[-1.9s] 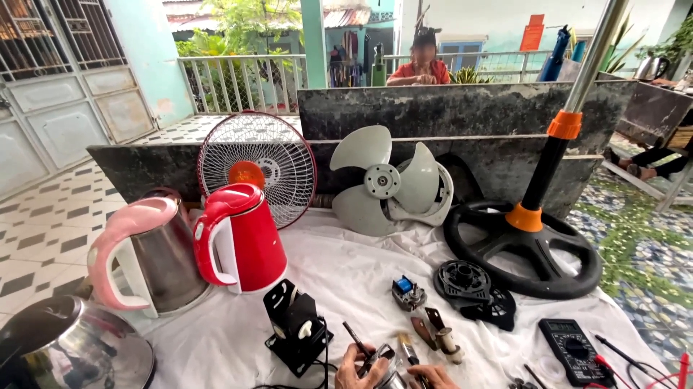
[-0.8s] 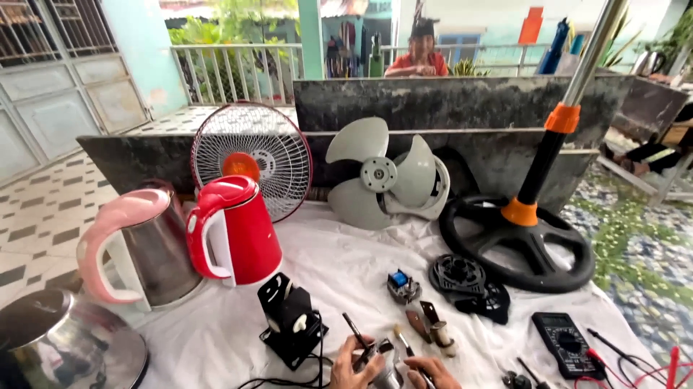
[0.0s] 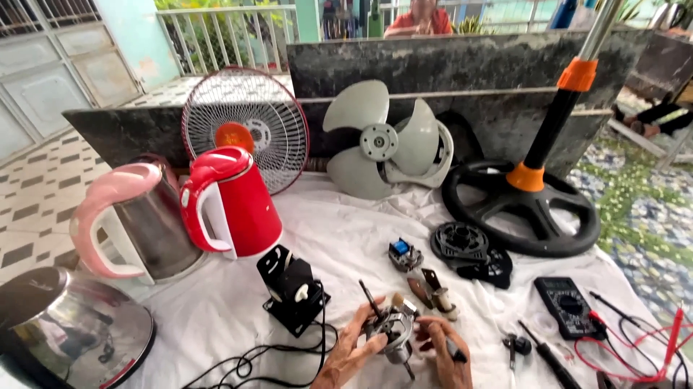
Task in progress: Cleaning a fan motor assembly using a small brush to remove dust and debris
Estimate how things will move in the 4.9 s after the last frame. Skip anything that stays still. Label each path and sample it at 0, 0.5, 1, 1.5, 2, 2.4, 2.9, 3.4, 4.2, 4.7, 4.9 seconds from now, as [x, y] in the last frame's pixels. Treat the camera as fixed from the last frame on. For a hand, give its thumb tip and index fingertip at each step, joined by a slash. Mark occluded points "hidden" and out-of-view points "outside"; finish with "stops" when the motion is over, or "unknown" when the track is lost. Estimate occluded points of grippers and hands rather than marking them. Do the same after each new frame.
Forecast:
small paintbrush with grey and black handle: [431, 327] [427, 325] [426, 326] [453, 333] [452, 323] [445, 322] [455, 303] [440, 302] [399, 298] [430, 290] [461, 305]
left hand: [385, 333]/[385, 297] [379, 332]/[378, 296] [394, 342]/[378, 297] [388, 344]/[381, 299] [388, 344]/[382, 301] [390, 347]/[379, 299] [391, 353]/[380, 297] [392, 353]/[391, 310] [395, 356]/[391, 313] [391, 342]/[386, 305] [390, 341]/[383, 305]
right hand: [431, 323]/[417, 322] [424, 328]/[415, 319] [421, 334]/[415, 318] [463, 321]/[442, 329] [451, 314]/[437, 321] [446, 307]/[431, 317] [461, 300]/[447, 298] [431, 306]/[423, 295] [378, 300]/[387, 307] [422, 298]/[413, 285] [470, 301]/[446, 294]

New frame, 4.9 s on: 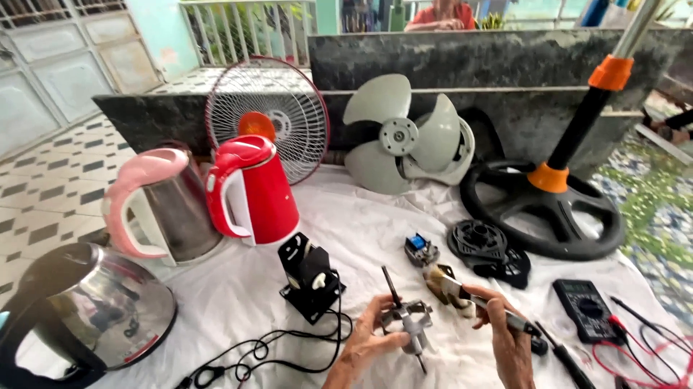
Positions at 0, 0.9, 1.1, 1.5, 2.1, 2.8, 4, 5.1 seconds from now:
silver fan motor rotor with housing and shaft: [407, 322] [410, 325] [407, 325] [408, 323] [408, 323] [407, 324] [402, 327] [389, 318]
small paintbrush with grey and black handle: [482, 303] [495, 322] [489, 324] [489, 318] [444, 319] [486, 321] [480, 318] [439, 330]
left hand: [407, 334]/[400, 299] [408, 339]/[402, 302] [407, 338]/[401, 302] [404, 340]/[402, 302] [401, 329]/[401, 299] [398, 328]/[402, 302] [400, 328]/[393, 308] [373, 302]/[373, 300]
right hand: [492, 298]/[466, 290] [497, 312]/[477, 318] [498, 310]/[475, 320] [500, 307]/[479, 312] [438, 317]/[428, 311] [502, 305]/[482, 320] [490, 313]/[473, 313] [431, 340]/[426, 325]

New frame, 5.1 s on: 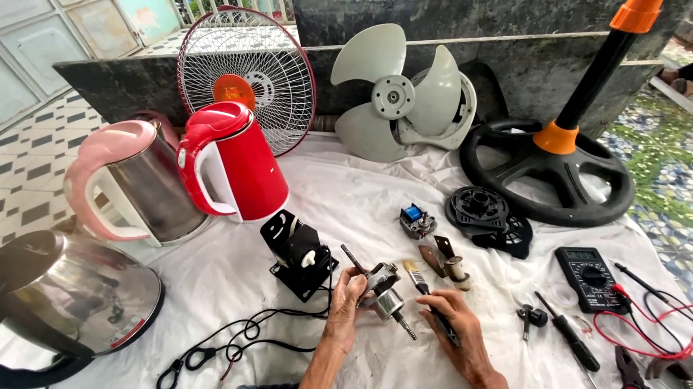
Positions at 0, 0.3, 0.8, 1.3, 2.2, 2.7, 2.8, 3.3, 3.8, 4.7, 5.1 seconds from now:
left hand: [362, 277]/[363, 274] [368, 281]/[367, 275] [386, 291]/[375, 276] stops

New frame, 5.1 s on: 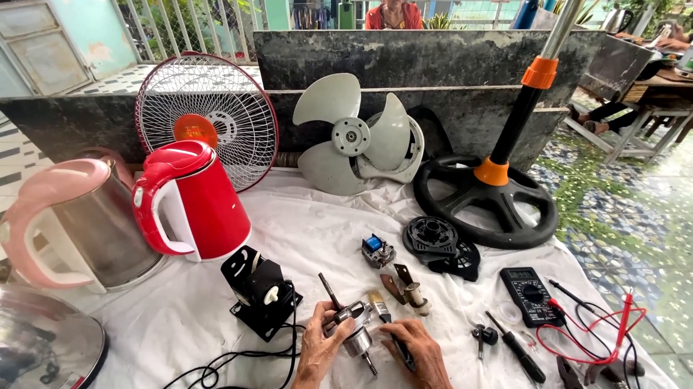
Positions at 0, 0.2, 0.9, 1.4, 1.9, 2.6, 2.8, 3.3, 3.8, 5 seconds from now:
small paintbrush with grey and black handle: [391, 328] [407, 319] [425, 319] [437, 313] [432, 316] [391, 335] [391, 337] [388, 340] [388, 341] [389, 335]
right hand: [384, 340]/[382, 327] [402, 326]/[397, 316] [439, 308]/[417, 313] [445, 306]/[429, 305] [450, 303]/[427, 311] [385, 342]/[376, 328] [380, 343]/[372, 331] [377, 345]/[372, 332] [378, 345]/[372, 332] [381, 338]/[376, 326]

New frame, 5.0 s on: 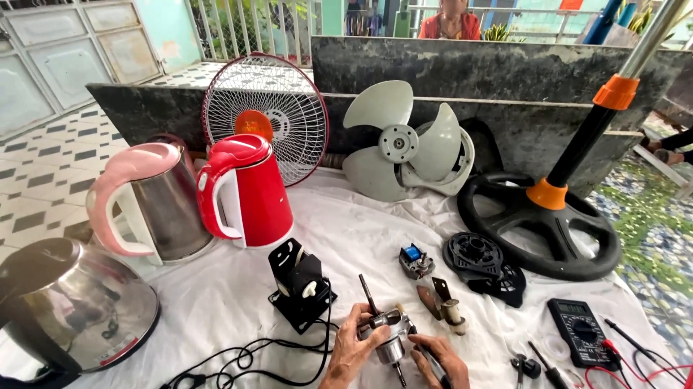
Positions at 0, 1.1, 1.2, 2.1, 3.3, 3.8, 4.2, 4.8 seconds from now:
small paintbrush with grey and black handle: [422, 349] [419, 350] [418, 350] [455, 339] [431, 344] [419, 347] stops
right hand: [414, 351]/[409, 338] [410, 356]/[406, 340] [410, 355]/[406, 339] [472, 330]/[450, 334] [424, 345]/[417, 343] [409, 352]/[408, 341] stops

